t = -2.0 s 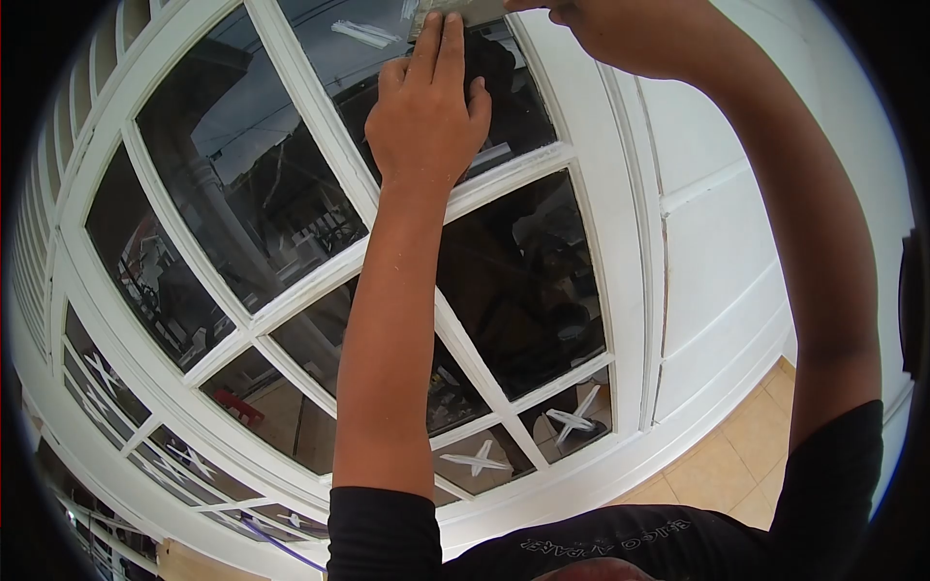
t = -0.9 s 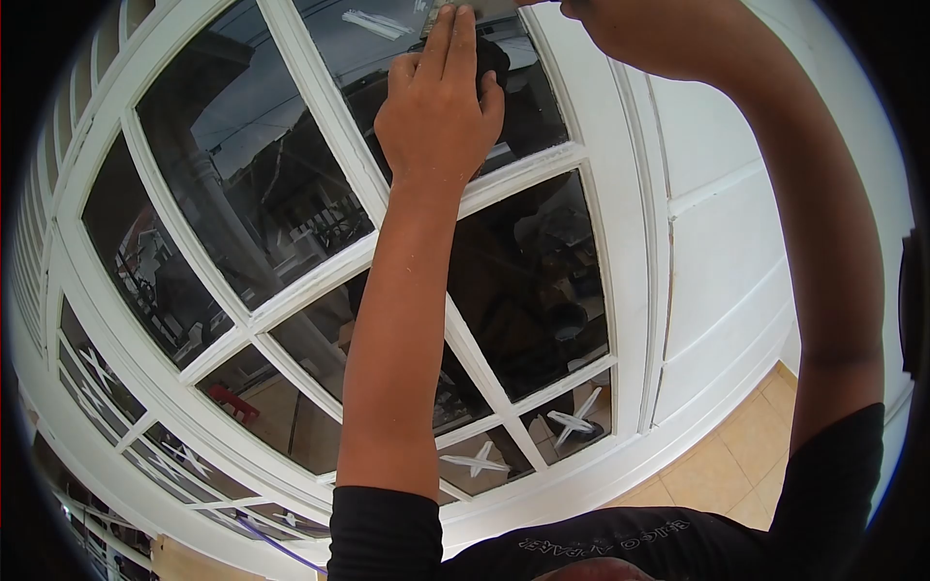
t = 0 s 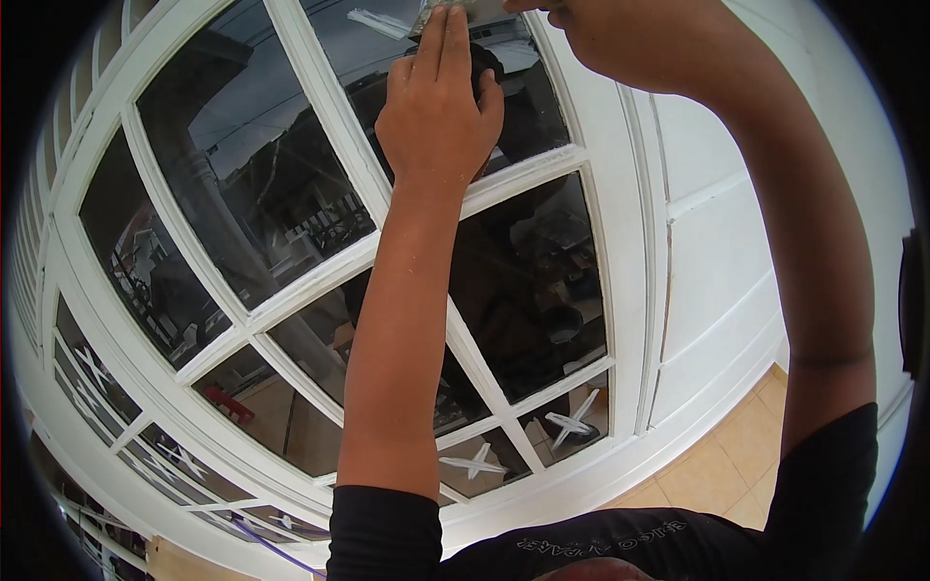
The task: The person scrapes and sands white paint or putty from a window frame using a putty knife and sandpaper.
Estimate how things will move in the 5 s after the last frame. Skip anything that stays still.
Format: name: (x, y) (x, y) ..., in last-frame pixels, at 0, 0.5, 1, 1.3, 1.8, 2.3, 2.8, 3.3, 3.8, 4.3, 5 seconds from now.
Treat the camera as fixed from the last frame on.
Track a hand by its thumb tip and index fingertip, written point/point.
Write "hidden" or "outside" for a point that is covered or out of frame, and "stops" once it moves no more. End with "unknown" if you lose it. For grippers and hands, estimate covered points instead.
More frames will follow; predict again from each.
metal putty knife: (488, 7) (489, 3) (495, 1) outside hidden hidden hidden (499, 4) outside outside outside
left hand: (477, 81)/(457, 7) (482, 86)/(461, 6) (482, 85)/(463, 7) (479, 83)/(463, 8) (483, 87)/(465, 7) (483, 86)/(468, 8) (486, 79)/(481, 27) (492, 79)/(492, 71) (493, 83)/(494, 77) stops
right hand: (608, 39)/(562, 33) outside outside (602, 1)/outside outside outside outside (602, 13)/(562, 0) (601, 27)/(563, 13) (582, 3)/outside (722, 48)/(694, 4)

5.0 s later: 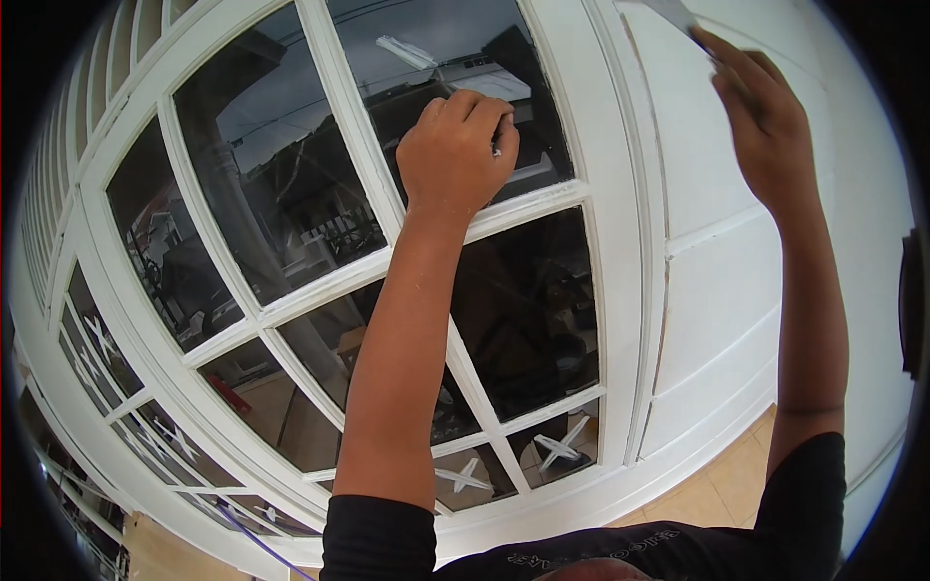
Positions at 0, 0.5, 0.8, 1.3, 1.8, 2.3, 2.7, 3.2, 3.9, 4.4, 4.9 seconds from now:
metal putty knife: (680, 19) (755, 482) (762, 465) (744, 487) (724, 476) (744, 509) (704, 529) (618, 557) (577, 565) (652, 501) (746, 343)
reddish-brown sandpaper piece: hidden hidden hidden hidden (655, 478) (709, 449) (676, 490) (540, 564) (521, 545) (591, 507) (510, 483)
left hand: (500, 120)/(501, 114) (523, 65)/(471, 30) (488, 53)/(465, 24) (548, 134)/(531, 133) (661, 452)/(657, 443) (707, 429)/(710, 413) (672, 479)/(667, 443) (555, 534)/(562, 538) (527, 534)/(534, 519) (580, 496)/(583, 494) (519, 434)/(506, 448)
right hand: (722, 91)/(698, 46) (748, 487)/(756, 477) (755, 485)/(762, 475) (744, 503)/(747, 494) (735, 501)/(736, 486) (756, 524)/(755, 513) (720, 541)/(724, 541) (630, 572)/outside (588, 578)/outside (667, 512)/(664, 521) (750, 386)/(747, 358)

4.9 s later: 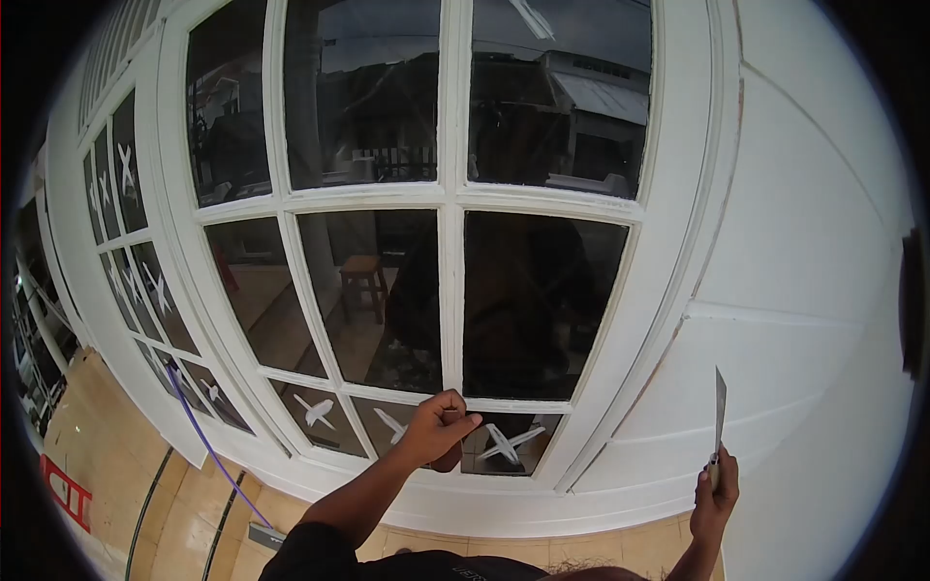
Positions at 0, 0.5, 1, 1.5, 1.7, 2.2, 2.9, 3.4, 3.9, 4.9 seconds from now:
metal putty knife: (718, 431) (653, 101) (628, 74) (622, 67) (611, 57) (612, 67) (621, 60) (618, 52) (626, 47) (614, 52)
left hand: (477, 414)/(459, 421) (524, 167)/(562, 124) (567, 134)/(601, 76) (564, 134)/(597, 69) (563, 133)/(595, 66) (568, 136)/(598, 73) stops
right hand: (703, 473)/(712, 445) (704, 170)/(685, 124) (669, 127)/(647, 95) (664, 119)/(644, 88) (661, 113)/(641, 83) (654, 124)/(633, 91) (673, 113)/(652, 83) (672, 102)/(652, 74) (683, 90)/(658, 62) (652, 88)/(632, 63)

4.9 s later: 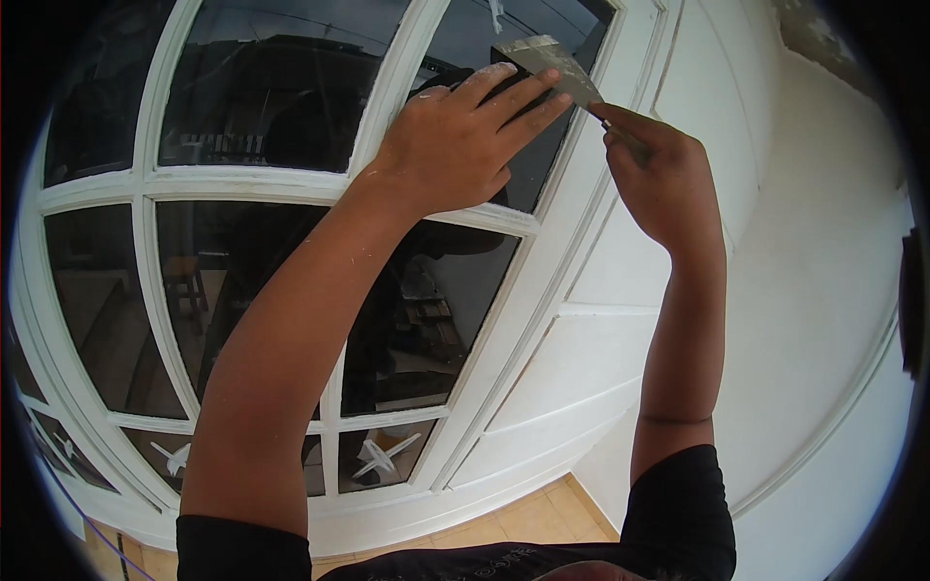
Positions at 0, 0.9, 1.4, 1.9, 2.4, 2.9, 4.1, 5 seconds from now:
metal putty knife: (580, 87) (566, 76) (557, 63) (568, 82) (574, 77) (566, 72) (570, 54) (563, 41)
left hand: (491, 148)/(561, 101) (489, 146)/(562, 102) (491, 148)/(564, 105) (497, 146)/(577, 117) (499, 152)/(552, 126) (499, 152)/(546, 128) (494, 154)/(535, 129) (491, 157)/(514, 138)
right hand: (607, 130)/(591, 102) (604, 135)/(589, 104) (593, 123)/(579, 93) (604, 131)/(589, 99) (606, 125)/(591, 98) (602, 125)/(590, 96) (613, 110)/(594, 82) (608, 95)/(594, 68)

